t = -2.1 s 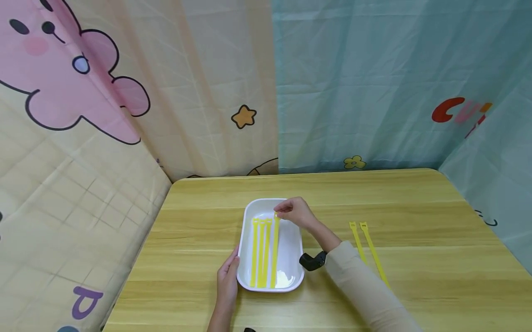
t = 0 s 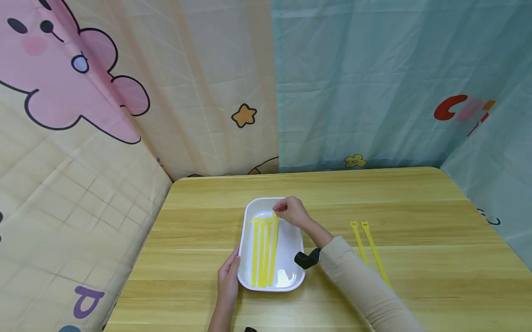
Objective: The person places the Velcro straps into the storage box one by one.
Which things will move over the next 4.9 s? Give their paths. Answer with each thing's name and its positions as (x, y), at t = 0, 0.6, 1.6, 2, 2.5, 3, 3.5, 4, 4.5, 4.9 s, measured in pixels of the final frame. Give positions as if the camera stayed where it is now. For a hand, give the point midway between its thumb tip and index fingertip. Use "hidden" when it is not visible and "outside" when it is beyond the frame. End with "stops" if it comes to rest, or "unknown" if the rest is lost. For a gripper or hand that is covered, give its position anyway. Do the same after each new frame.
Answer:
right hand: (272, 213) (273, 213) (274, 212) (275, 211) (277, 207) (287, 203) (298, 202) (306, 207) (318, 211) (327, 213)

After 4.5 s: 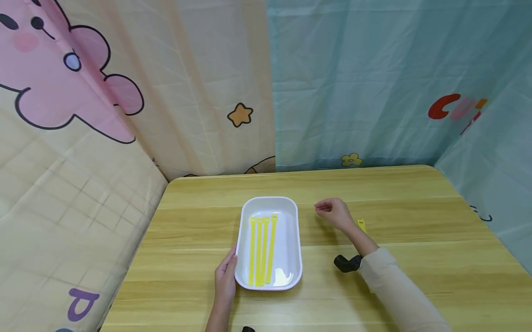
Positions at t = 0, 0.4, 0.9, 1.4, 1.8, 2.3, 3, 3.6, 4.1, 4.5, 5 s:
right hand: (315, 209) (324, 212) (338, 214) (347, 214) (349, 219) (348, 222) (349, 222) (350, 215) (354, 212) (354, 209) (354, 207)

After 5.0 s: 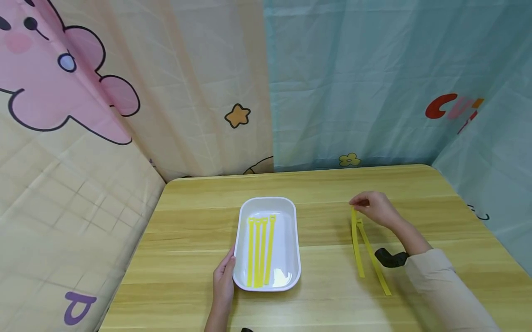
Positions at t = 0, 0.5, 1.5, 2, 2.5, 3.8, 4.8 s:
yellow Velcro strap: (356, 243) (356, 241) (353, 234) (351, 230) (348, 222) (316, 209) (290, 233)
right hand: (353, 207) (354, 206) (353, 201) (352, 197) (349, 194) (327, 184) (298, 208)

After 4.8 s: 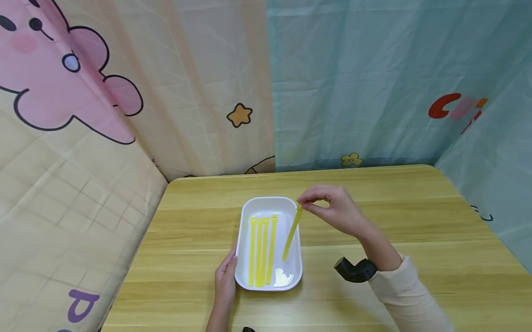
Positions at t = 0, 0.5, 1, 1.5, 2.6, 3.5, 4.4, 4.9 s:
yellow Velcro strap: (292, 232) (287, 245) (284, 258) (283, 257) (282, 253) (280, 250) stops
right hand: (300, 208) (293, 221) (290, 233) (288, 232) (285, 220) (281, 214) stops

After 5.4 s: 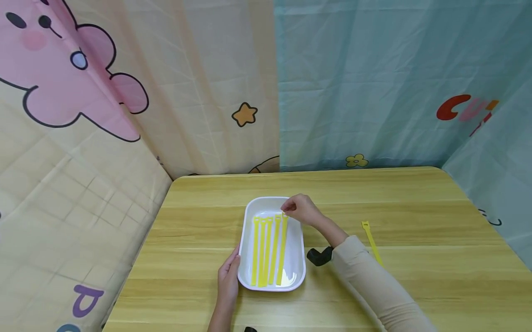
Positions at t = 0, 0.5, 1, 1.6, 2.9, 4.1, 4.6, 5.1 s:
right hand: (282, 213) (281, 213) (282, 212) (287, 209) (332, 213) (364, 215) (365, 223) (366, 227)

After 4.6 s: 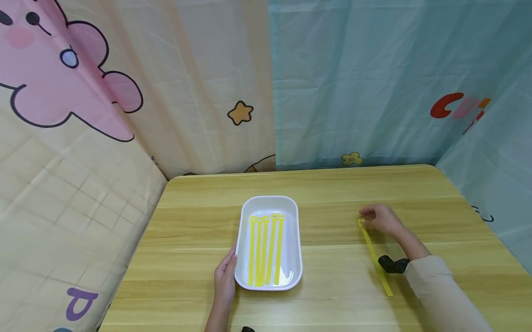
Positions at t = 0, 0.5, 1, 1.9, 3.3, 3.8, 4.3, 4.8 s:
yellow Velcro strap: (374, 255) (373, 256) (376, 257) (373, 248) (374, 244) (373, 242) (370, 239) (366, 230)
right hand: (361, 221) (362, 225) (362, 225) (366, 212) (372, 207) (374, 205) (372, 204) (370, 199)

